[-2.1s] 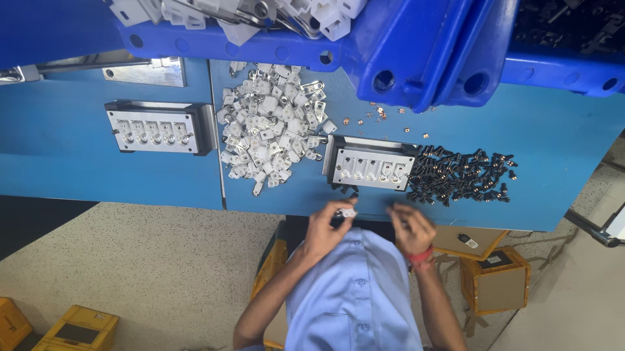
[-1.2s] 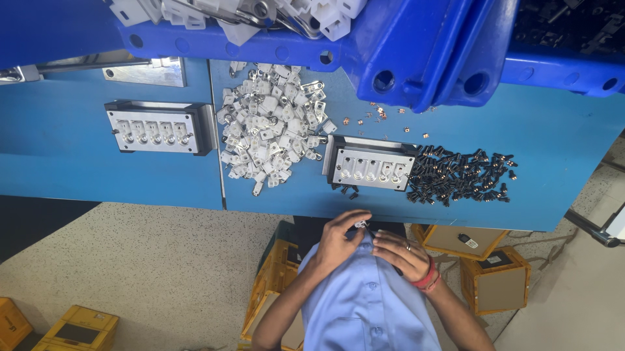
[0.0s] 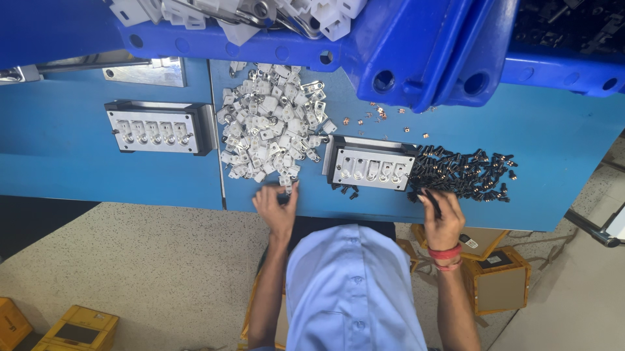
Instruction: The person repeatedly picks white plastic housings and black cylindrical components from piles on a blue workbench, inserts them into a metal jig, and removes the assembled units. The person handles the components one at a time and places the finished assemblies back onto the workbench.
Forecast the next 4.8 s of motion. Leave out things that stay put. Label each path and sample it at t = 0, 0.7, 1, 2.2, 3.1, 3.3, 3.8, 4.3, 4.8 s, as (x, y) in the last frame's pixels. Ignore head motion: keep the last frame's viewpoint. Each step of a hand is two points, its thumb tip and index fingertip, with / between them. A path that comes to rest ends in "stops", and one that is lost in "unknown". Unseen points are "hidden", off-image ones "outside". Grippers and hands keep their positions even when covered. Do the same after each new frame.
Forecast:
white plastic housing: (285, 182) (363, 216) (365, 229) (361, 217) (361, 169) stops
white plastic housing: hidden (286, 179) (286, 179) (286, 179) (291, 204) (331, 216) (368, 222) (352, 215) (353, 217)
thin black hand tool: (433, 204) (415, 217) (383, 233) (375, 223) (423, 211) (421, 209) (397, 218) (368, 237) (375, 239)
left hand: (296, 184)/(284, 190) (363, 221)/(370, 210) (360, 230)/(370, 215) (365, 251)/(359, 208) (300, 206)/(290, 200) (334, 220)/(328, 212) (371, 228)/(373, 212) (350, 220)/(361, 204) (353, 222)/(362, 205)
right hand: (420, 198)/(425, 189) (398, 211)/(403, 204) (367, 231)/(372, 224) (362, 223)/(367, 206) (409, 207)/(419, 199) (406, 202)/(415, 196) (373, 223)/(381, 216) (377, 258)/(372, 253) (371, 244)/(367, 236)

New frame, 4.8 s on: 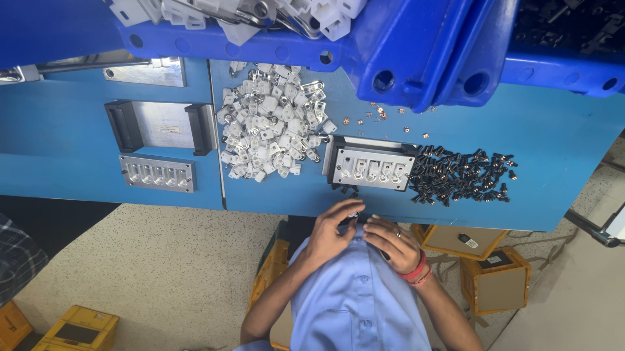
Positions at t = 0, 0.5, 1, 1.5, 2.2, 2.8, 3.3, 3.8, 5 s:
five-slot metal jig plate: (372, 169) (372, 169) (372, 169) (373, 168) (151, 136) stops
five-slot metal jig plate: (157, 174) (157, 174) (157, 174) (157, 174) (157, 174) (213, 193) (374, 169) stops
white plastic housing: (353, 216) (349, 167) hidden hidden hidden hidden hidden hidden hidden
white plastic housing: hidden hidden hidden hidden hidden hidden (314, 141) (313, 141) (364, 220)
thin black hand tool: (375, 239) (391, 237) (391, 241) (400, 226) (400, 222) (407, 223) (450, 225) (423, 212) (392, 226)
left hand: (353, 222)/(362, 205) (350, 176)/(352, 160) (377, 177)/(376, 156) (375, 184)/(370, 174) (159, 148)/(162, 140) (228, 217)/(222, 185) (361, 188)/(385, 145) (316, 151)/(309, 139) (369, 227)/(373, 213)
right hand: (371, 244)/(366, 236) (384, 235)/(385, 232) (376, 230)/(380, 226) (390, 218)/(392, 213) (391, 215)/(389, 208) (400, 215)/(397, 207) (443, 221)/(438, 211) (406, 205)/(413, 198) (382, 222)/(383, 214)

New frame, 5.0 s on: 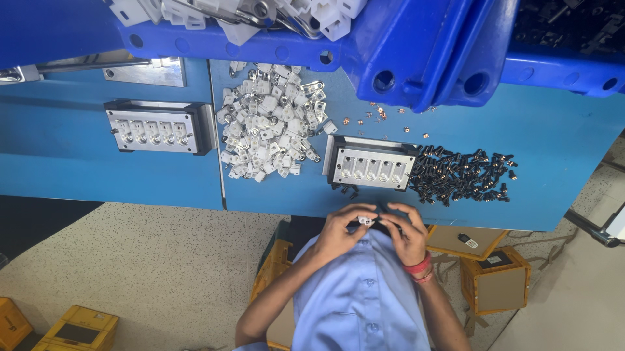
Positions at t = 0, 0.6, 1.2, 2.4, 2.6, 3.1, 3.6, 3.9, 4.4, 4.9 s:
white plastic housing: (365, 220) (364, 219) (348, 166) stops
white plastic housing: (329, 128) (329, 128) (329, 128) (351, 209) (354, 210) (368, 220) (369, 220) (362, 190) (362, 169) (362, 169)
thin black hand tool: (394, 226) (387, 237) (409, 231) (419, 207) (407, 233) (392, 226) (385, 234) (394, 227) (434, 224) (407, 224)
left hand: (370, 227)/(374, 213) (366, 224)/(371, 212) (350, 175)/(348, 151) (353, 215)/(357, 201) (354, 216)/(363, 200) (370, 226)/(375, 211) (368, 227)/(378, 210) (361, 199)/(363, 181) (326, 164)/(321, 144) (319, 184)/(313, 176)
right hand: (383, 223)/(384, 214) (376, 248)/(381, 240) (410, 241)/(418, 236) (407, 198)/(416, 194) (387, 222)/(391, 220) (382, 223)/(383, 214) (379, 245)/(381, 239) (391, 247)/(396, 243) (426, 210)/(424, 204) (402, 199)/(405, 195)

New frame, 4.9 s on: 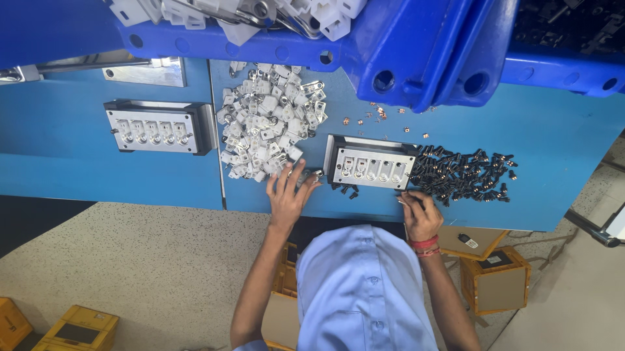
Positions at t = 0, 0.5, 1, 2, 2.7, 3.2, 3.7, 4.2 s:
white plastic housing: hidden (338, 218) (362, 224) (370, 216) (375, 169) stops
white plastic housing: hidden (331, 200) (331, 200) (331, 200) hidden hidden (333, 208) (357, 231)
thin black hand tool: (406, 224) (397, 234) (392, 229) (385, 233) hidden hidden hidden hidden
left hand: (318, 184)/(313, 176) (332, 212)/(341, 200) (364, 244)/(374, 217) (373, 223)/(379, 208) (378, 179)/(376, 162) (361, 208)/(361, 196) (333, 215)/(330, 202) (356, 251)/(361, 232)
right hand: (402, 200)/(404, 195) (379, 232)/(381, 225) (369, 230)/(382, 227) (386, 240)/(385, 238) (372, 272)/(372, 261) (364, 276)/(364, 265) (365, 277)/(366, 266) (380, 258)/(383, 248)

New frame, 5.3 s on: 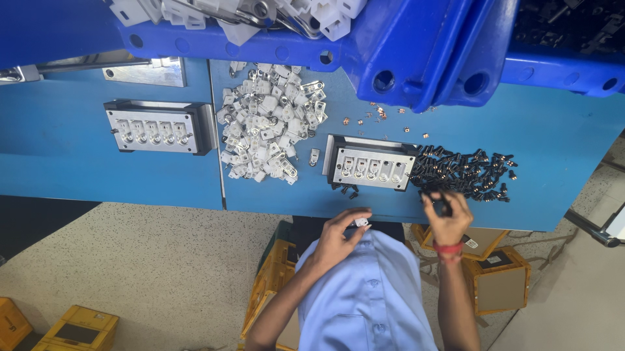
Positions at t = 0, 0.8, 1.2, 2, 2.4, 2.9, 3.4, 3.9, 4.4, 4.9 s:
five-slot metal jig plate: (372, 169) (372, 169) (372, 169) (372, 169) (372, 169) (372, 169) (372, 169) (372, 169) (372, 169) (349, 190)
white plastic housing: (361, 222) (362, 221) (368, 223) (386, 171) (386, 171) (386, 171) (386, 171) (386, 171) (386, 171) hidden
white plastic housing: (313, 157) (313, 157) (313, 157) (313, 157) (331, 191) (378, 222) (362, 224) (363, 222) (401, 186) hidden
thin black hand tool: (442, 206) (391, 249) (385, 237) (408, 192) (434, 218) (429, 229) (388, 229) (378, 235) (415, 199) (434, 219)
left hand: (367, 227)/(369, 212) (367, 226)/(371, 212) (370, 231)/(378, 216) (315, 164)/(307, 148) (330, 197)/(326, 192) (377, 227)/(388, 213) (365, 229)/(371, 214) (365, 233)/(374, 215) (358, 208)/(358, 186) (336, 204)/(338, 194)
right hand: (424, 196)/(433, 193) (382, 255)/(384, 248) (380, 250)/(380, 243) (394, 185)/(403, 171) (421, 211)/(430, 203) (413, 222)/(420, 214) (379, 227)/(380, 219) (377, 253)/(379, 246) (392, 196)/(405, 179) (409, 214)/(425, 195)

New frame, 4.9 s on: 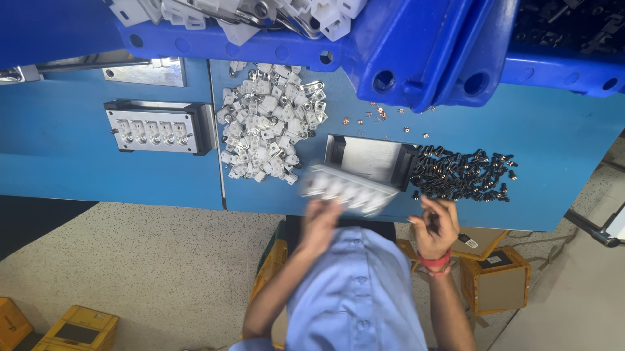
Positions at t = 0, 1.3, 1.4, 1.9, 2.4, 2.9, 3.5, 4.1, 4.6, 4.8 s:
five-slot metal jig plate: (349, 191) (87, 133) stops
white plastic housing: (291, 178) (296, 181) (305, 185) (336, 204) (370, 226) (354, 227) (310, 184) stops
thin black hand tool: (433, 220) (425, 219) (422, 210) (409, 233) (400, 257) (376, 255) (437, 199) hidden hidden hidden
left hand: (336, 205)/(338, 195) (301, 186)/(299, 171) (311, 192)/(305, 181) (389, 240)/(389, 225) (371, 230)/(377, 212) (354, 234)/(364, 219) (347, 207)/(340, 199) (362, 226)/(361, 220) (334, 237)/(335, 232) (314, 240)/(315, 232)
right hand: (408, 215)/(424, 196) (413, 212)/(421, 206) (409, 202)/(418, 195) (386, 239)/(396, 231) (397, 272)/(398, 263) (365, 250)/(365, 244) (426, 186)/(426, 179) (395, 228)/(385, 220) (347, 243)/(343, 231) (319, 244)/(317, 231)

